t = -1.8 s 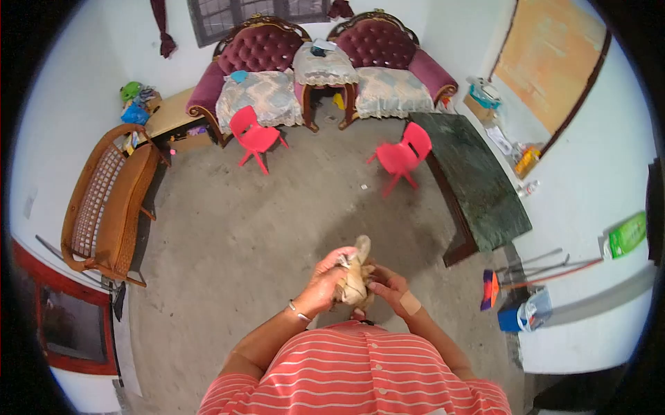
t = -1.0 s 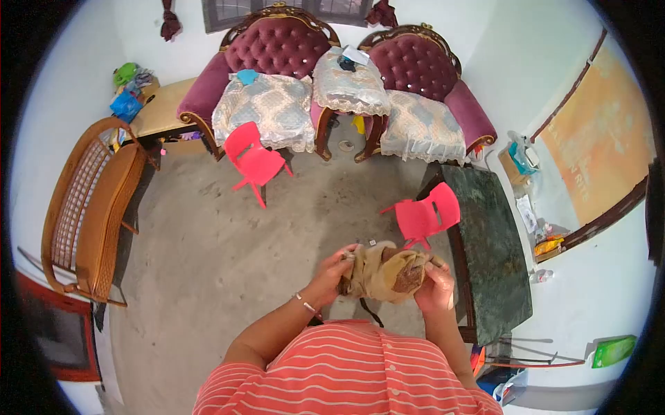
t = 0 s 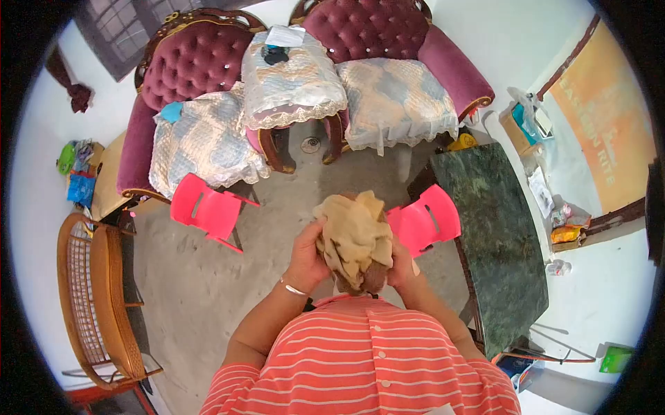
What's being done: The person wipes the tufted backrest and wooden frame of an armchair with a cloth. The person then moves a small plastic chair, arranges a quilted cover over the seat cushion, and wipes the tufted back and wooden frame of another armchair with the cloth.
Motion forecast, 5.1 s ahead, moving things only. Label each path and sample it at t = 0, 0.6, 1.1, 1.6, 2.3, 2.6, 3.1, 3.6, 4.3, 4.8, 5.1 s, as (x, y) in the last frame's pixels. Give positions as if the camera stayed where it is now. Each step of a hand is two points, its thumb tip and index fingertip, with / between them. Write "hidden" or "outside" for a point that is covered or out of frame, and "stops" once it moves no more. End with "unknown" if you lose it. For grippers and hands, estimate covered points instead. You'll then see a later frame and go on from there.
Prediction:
tan cleaning cloth: (355, 239) (346, 127) (408, 110) (444, 86) (436, 49) (427, 32) (409, 11) (418, 2) outside outside outside
left hand: (324, 218)/(343, 209) (328, 125)/(337, 131) (320, 103)/(319, 104) (311, 99)/(302, 89) (313, 100)/(301, 88) (315, 93)/(303, 83) (315, 80)/(302, 75) (358, 3)/outside (363, 1)/outside (356, 4)/outside (355, 4)/outside
right hand: (387, 232)/(366, 220) (353, 116)/(353, 112) (430, 106)/(422, 102) (462, 82)/(454, 80) (450, 45)/(444, 46) (440, 27)/(433, 27) (418, 5)/(412, 5) outside outside outside outside

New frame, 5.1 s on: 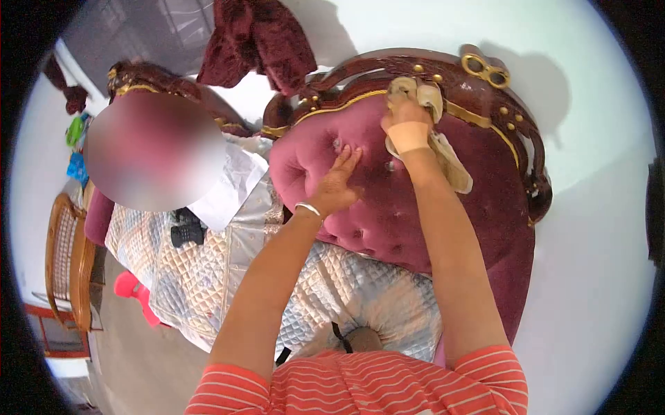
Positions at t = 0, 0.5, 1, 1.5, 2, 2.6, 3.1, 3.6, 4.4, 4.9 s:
tan cleaning cloth: (424, 112) (329, 125) (308, 118) (275, 132) (287, 82) (258, 119) (288, 112) (291, 113) (286, 110) (326, 106)
left hand: (362, 191)/(358, 148) (370, 140)/(338, 116) (303, 136)/(295, 120) (277, 138)/(272, 137) (294, 87)/(287, 76) (266, 132)/(257, 129) (306, 121)/(297, 109) (302, 126)/(293, 114) (298, 108)/(292, 111) (332, 116)/(341, 109)
right hand: (381, 112)/(381, 103) (389, 100)/(383, 80) (416, 126)/(417, 106) stops

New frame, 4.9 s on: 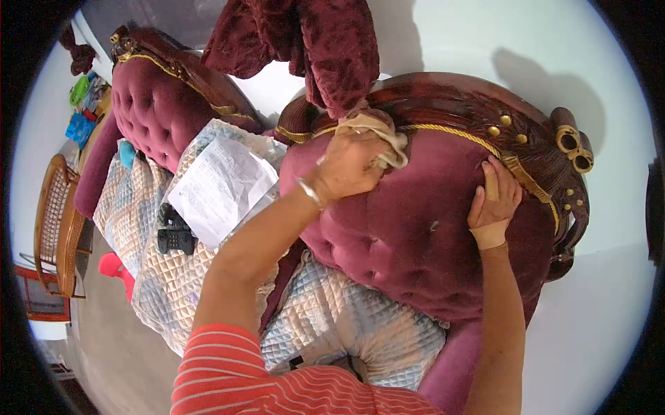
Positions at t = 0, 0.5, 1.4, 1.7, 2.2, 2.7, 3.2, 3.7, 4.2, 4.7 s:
tan cleaning cloth: (376, 137) (366, 128) (427, 151) (392, 156) (384, 159) (487, 222) (505, 140) (567, 172) (569, 168) (574, 203)
left hand: (381, 153)/(396, 147) (373, 138)/(382, 114) (455, 138)/(445, 123) (397, 121)/(394, 122) (374, 135)/(371, 136) (475, 135)/(490, 127) (395, 258)/(399, 252) (463, 208)/(461, 196) (514, 141)/(521, 87) (513, 155)/(522, 95)
right hand: (481, 185)/(487, 162) (482, 187)/(489, 164) (482, 187)/(489, 163) (484, 187)/(488, 163) (482, 189)/(490, 166) (528, 242)/(541, 176) (510, 105)/(513, 65) (582, 158)/(589, 131) (585, 128)/(588, 119) (589, 174)/(596, 157)

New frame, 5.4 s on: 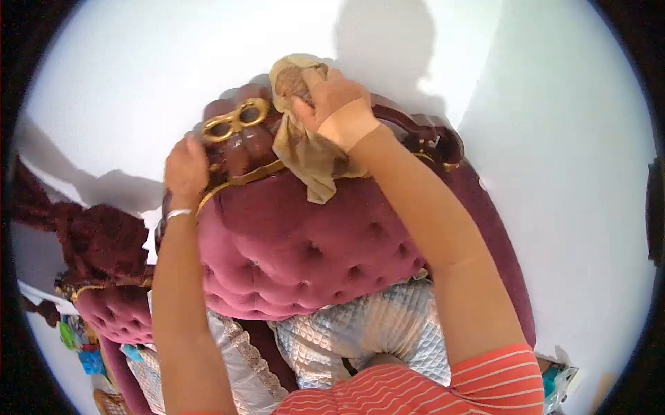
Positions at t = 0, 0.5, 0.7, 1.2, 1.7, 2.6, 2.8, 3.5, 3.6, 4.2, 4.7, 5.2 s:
tan cleaning cloth: (301, 124) (432, 143) (434, 132) (417, 111) (452, 172) (468, 213) (475, 219) (456, 186) (463, 187) (446, 174) (460, 180) (460, 180)
left hand: (192, 135)/(191, 142) (191, 139)/(192, 146) (183, 139)/(185, 148) (337, 110)/(340, 74) (346, 100)/(341, 80) (349, 104)/(338, 84) (346, 104)/(334, 85) (345, 103)/(334, 84) (344, 103)/(334, 82) (346, 103)/(337, 83) (345, 103)/(333, 83) (343, 104)/(330, 84)
right hand: (299, 103)/(310, 81) (442, 121)/(448, 112) (435, 118)/(440, 108) (419, 112)/(425, 105) (463, 154)/(466, 157) (478, 212)/(486, 192) (490, 200)/(493, 189) (441, 166)/(445, 162) (432, 166)/(442, 156) (431, 153)/(429, 142) stops

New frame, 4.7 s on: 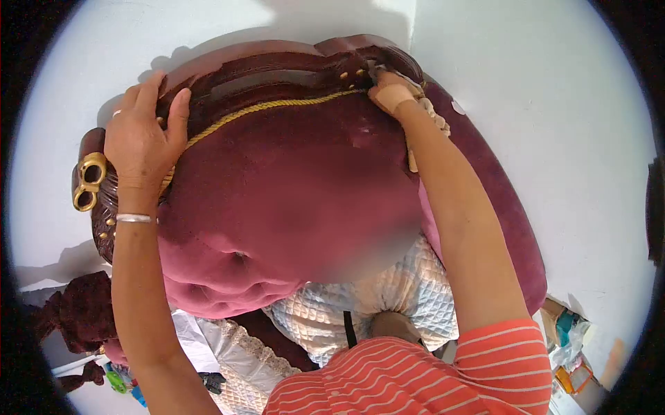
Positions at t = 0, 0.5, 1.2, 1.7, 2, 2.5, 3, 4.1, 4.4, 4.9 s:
tan cleaning cloth: (424, 112) (422, 113) (341, 96) (399, 112) (441, 118) (455, 134) (457, 127) (447, 103) (443, 112) (514, 212)
left hand: (178, 90)/(160, 73) (180, 90)/(160, 74) (182, 90)/(159, 75) (180, 92)/(157, 75) (175, 90)/(160, 70) (169, 91)/(160, 66) (172, 88)/(161, 66) (171, 91)/(160, 69) (164, 89)/(156, 66) (171, 91)/(155, 72)
right hand: (374, 89)/(377, 82) (370, 85)/(370, 78) (261, 117)/(261, 92) (378, 103)/(384, 95) (447, 94)/(461, 78) (453, 167)/(449, 143) (444, 143)/(454, 116) (426, 93)/(430, 88) (429, 124)/(427, 114) (517, 235)/(516, 218)

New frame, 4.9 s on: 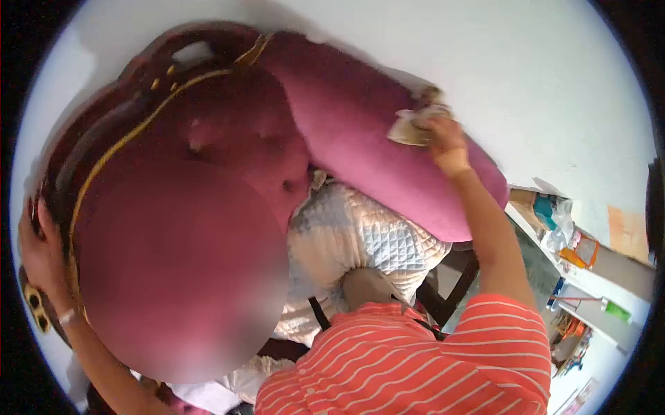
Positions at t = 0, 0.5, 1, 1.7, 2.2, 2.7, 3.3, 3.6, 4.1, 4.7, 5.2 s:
tan cleaning cloth: (420, 117) (501, 209) (299, 345) outside outside (316, 414) outside outside outside outside outside
left hand: (40, 202)/(29, 194) (54, 271)/(35, 250) (265, 360)/(249, 343) outside outside outside/(310, 413) outside outside outside outside/(313, 414) outside
right hand: (436, 140)/(425, 122) (494, 212)/(492, 196) (302, 343)/(292, 333) (160, 338)/(158, 337) (163, 336)/(151, 328) (153, 296)/(136, 285) (332, 411)/(321, 407) outside outside outside outside

